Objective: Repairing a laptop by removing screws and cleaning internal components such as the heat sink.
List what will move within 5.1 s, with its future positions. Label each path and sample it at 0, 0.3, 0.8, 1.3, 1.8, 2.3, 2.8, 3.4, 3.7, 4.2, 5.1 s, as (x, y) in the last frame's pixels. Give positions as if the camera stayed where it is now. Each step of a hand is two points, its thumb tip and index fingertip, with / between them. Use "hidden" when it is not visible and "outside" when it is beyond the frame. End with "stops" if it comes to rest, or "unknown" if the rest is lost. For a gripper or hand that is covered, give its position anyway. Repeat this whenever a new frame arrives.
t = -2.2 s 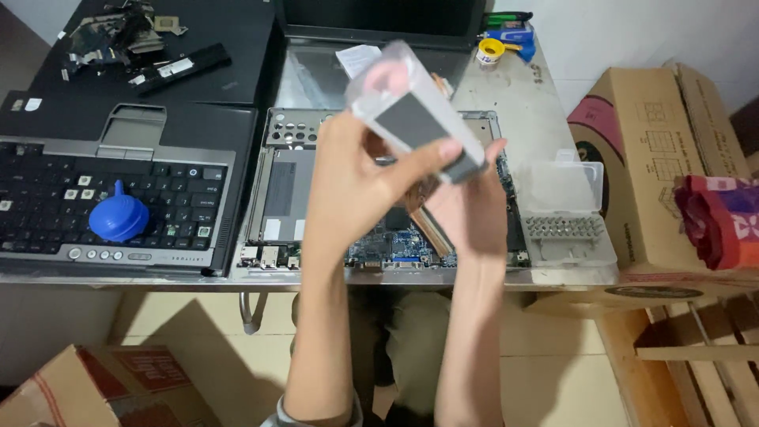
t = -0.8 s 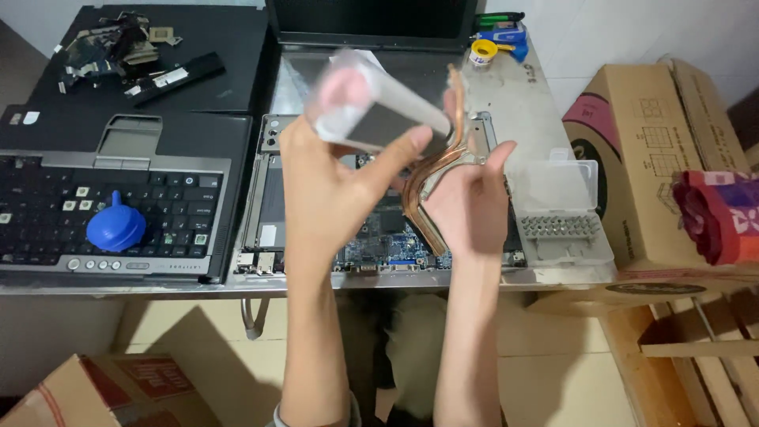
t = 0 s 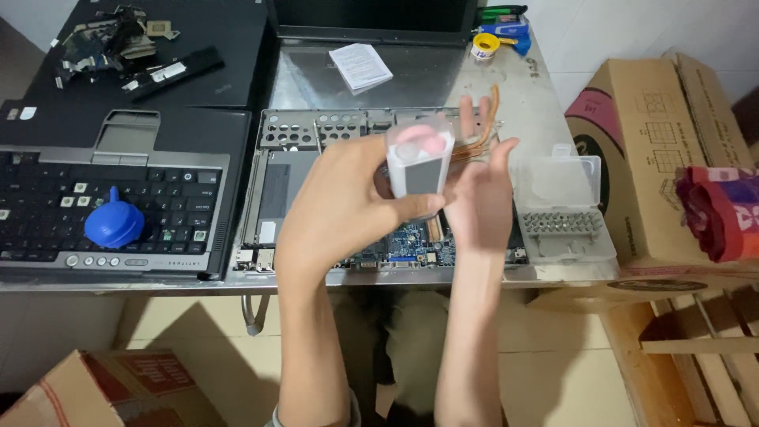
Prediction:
white and pink cleaning brush: (420, 164) (413, 144) (389, 118) (407, 190) (380, 140) (383, 134) (341, 109) (350, 98) (416, 120) (415, 103) (407, 99)
copper heat sink: (465, 154) (458, 161) (450, 158) (468, 156) (468, 159) (478, 173) (471, 155) (465, 160) (473, 161) (476, 147) (458, 153)
left hand: (430, 215)/(425, 148) (431, 182)/(421, 117) (418, 153)/(396, 104) (413, 231)/(415, 186) (404, 175)/(387, 136) (402, 176)/(392, 143) (381, 144)/(351, 106) (391, 118)/(363, 94) (449, 156)/(428, 100) (444, 127)/(414, 75) (444, 117)/(408, 76)
right hand: (520, 145)/(486, 101) (510, 143)/(475, 103) (455, 148)/(454, 112) (504, 136)/(486, 109) (507, 144)/(488, 122) (486, 150)/(512, 135) (488, 142)/(490, 169) (484, 140)/(484, 136) (490, 138)/(484, 118) (497, 136)/(473, 107) (500, 137)/(431, 114)

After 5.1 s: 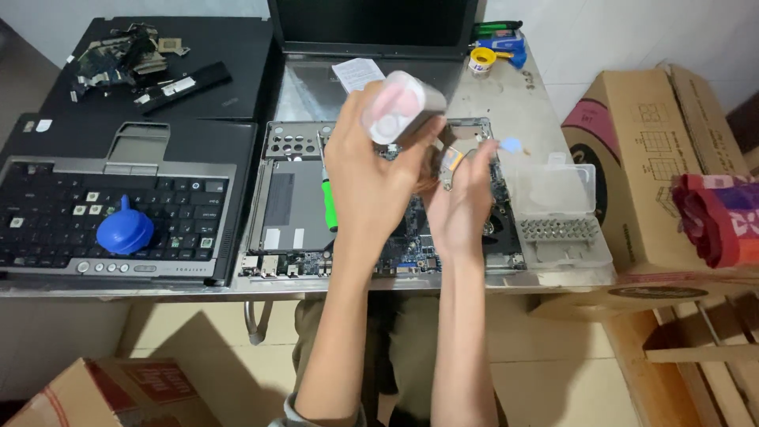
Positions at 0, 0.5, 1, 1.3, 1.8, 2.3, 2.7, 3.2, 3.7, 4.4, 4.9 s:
white and pink cleaning brush: (403, 110) (430, 117) (385, 104) (318, 96) (362, 98) (353, 87) (356, 90) (343, 88) (365, 89) (167, 166) (149, 177)
copper heat sink: (454, 161) (488, 163) (433, 177) (419, 170) (440, 165) (431, 166) (450, 154) (456, 153) (458, 149) (501, 169) (510, 145)
left hand: (438, 127)/(404, 89) (473, 152)/(435, 91) (414, 123)/(395, 109) (347, 96)/(325, 94) (404, 113)/(372, 111) (399, 119)/(369, 86) (383, 106)/(374, 95) (377, 106)/(348, 110) (403, 121)/(381, 98) (188, 138)/(183, 158) (276, 124)/(239, 92)
right hand: (493, 145)/(428, 125) (462, 152)/(440, 134) (434, 171)/(415, 152) (419, 179)/(408, 177) (418, 169)/(428, 174) (416, 171)/(424, 163) (437, 156)/(453, 145) (439, 159)/(455, 154) (449, 157)/(469, 158) (536, 142)/(523, 154) (510, 152)/(534, 145)

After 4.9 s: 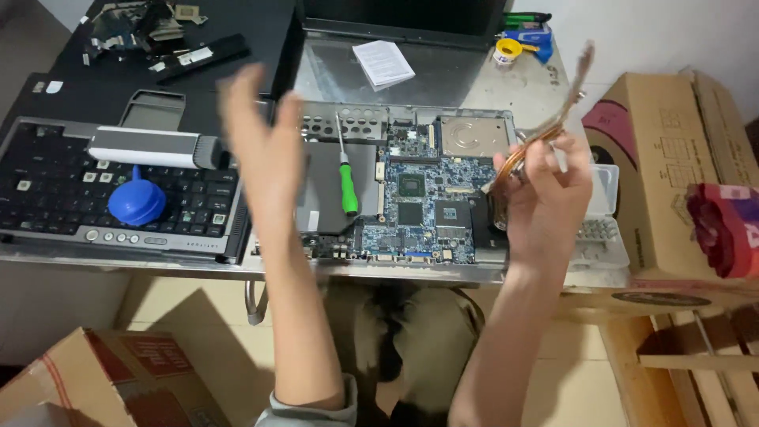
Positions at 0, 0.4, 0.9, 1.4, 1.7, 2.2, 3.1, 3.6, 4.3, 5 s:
white and pink cleaning brush: (157, 147) (157, 147) (157, 147) (157, 147) (157, 147) (157, 147) (139, 151) (199, 89) (459, 168) (493, 185)
copper heat sink: (534, 142) (474, 187) (445, 217) (455, 221) (453, 220) (456, 224) (491, 208) (633, 202) (654, 230) (651, 234)
left hand: (295, 104)/(259, 67) (477, 131)/(469, 83) (419, 186)/(419, 189) (430, 188)/(431, 191) (425, 188)/(422, 193) (434, 194)/(428, 196) (254, 131)/(248, 127) (220, 129)/(205, 102) (472, 192)/(460, 186) (474, 212)/(472, 175)
right hand: (534, 149)/(558, 144) (482, 193)/(518, 160) (462, 202)/(461, 188) (531, 228)/(527, 226) (529, 240)/(519, 238) (491, 268)/(488, 246) (439, 232)/(451, 216) (674, 206)/(656, 213) (690, 222)/(667, 226) (686, 226)/(665, 231)

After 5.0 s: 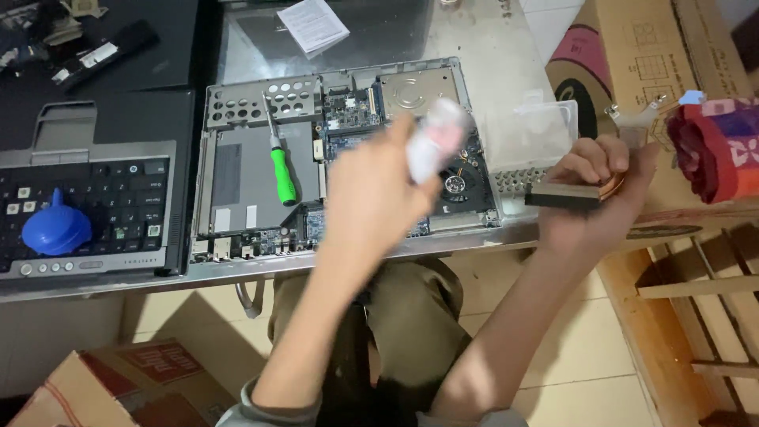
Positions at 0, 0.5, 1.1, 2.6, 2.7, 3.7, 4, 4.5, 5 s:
white and pink cleaning brush: (435, 142) (458, 173) (468, 185) (488, 187) (467, 179) (383, 120) (417, 147) (417, 145) (546, 195)
copper heat sink: (619, 168) (625, 167) (624, 168) (622, 169) (624, 169) (623, 171) (624, 173) (638, 179) (637, 176)
left hand: (416, 177)/(405, 135) (464, 217)/(449, 191) (472, 228)/(471, 190) (487, 221)/(484, 183) (473, 220)/(460, 189) (405, 148)/(389, 121) (438, 175)/(426, 155) (431, 183)/(416, 155) (521, 224)/(501, 180)
right hand: (657, 153)/(634, 162) (658, 152)/(638, 161) (662, 152)/(639, 163) (660, 153)/(640, 161) (662, 154)/(642, 163) (661, 154)/(639, 164) (666, 160)/(645, 168) (695, 176)/(655, 145) (683, 170)/(661, 138)

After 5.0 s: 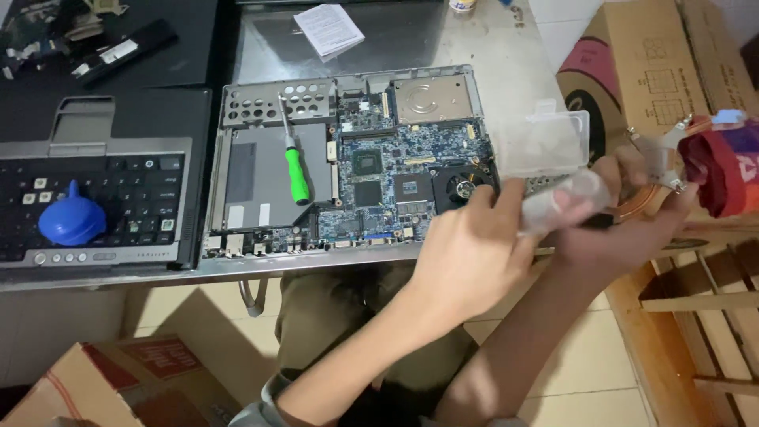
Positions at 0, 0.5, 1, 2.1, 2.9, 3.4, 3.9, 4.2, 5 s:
white and pink cleaning brush: (560, 204) (399, 127) (441, 170) (125, 150) stops
copper heat sink: (646, 190) (652, 193) (647, 190) (541, 169) (412, 198) (415, 200) (415, 197) (414, 196) (408, 185)
left hand: (531, 233)/(513, 189) (405, 154)/(385, 119) (442, 200)/(412, 181) (134, 72)/(117, 39) (386, 165)/(398, 162) (390, 167)/(398, 167) (387, 178)/(388, 169) (387, 174)/(388, 167) (402, 178)/(394, 138)
right hand: (692, 185)/(671, 153) (690, 187)/(665, 162) (702, 188)/(656, 175) (549, 146)/(564, 103) (499, 186)/(481, 188) (463, 219)/(456, 208) (436, 232)/(438, 209) (442, 223)/(444, 218) (452, 110)/(450, 64)

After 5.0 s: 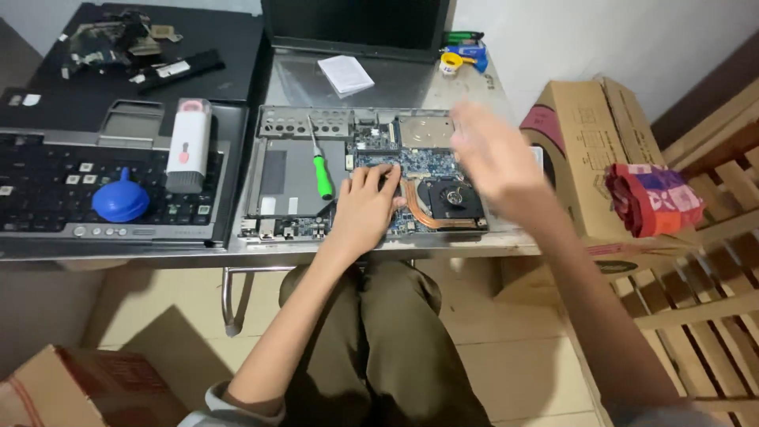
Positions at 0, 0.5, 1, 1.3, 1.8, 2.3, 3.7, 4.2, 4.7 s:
copper heat sink: (413, 199) (411, 198) (411, 198) (411, 198) (411, 198) (411, 198) (411, 198) (422, 208) (421, 214)
green screwdriver: (319, 161) (319, 161) (295, 166) (297, 144) (380, 109) (380, 112) (399, 120) (424, 122) (430, 123)
left hand: (404, 199)/(398, 170) (332, 168)/(336, 156) (302, 186)/(290, 161) (302, 146)/(307, 141) (393, 100)/(361, 91) (396, 123)/(392, 122) (404, 139)/(405, 117) (432, 138)/(435, 124) (436, 144)/(438, 104)
right hand: (452, 143)/(451, 116) (413, 190)/(404, 176) (412, 160)/(402, 147) (418, 129)/(395, 133) (397, 176)/(387, 164) (391, 178)/(383, 167) (411, 172)/(412, 146) (440, 234)/(440, 221) (442, 223)/(434, 187)

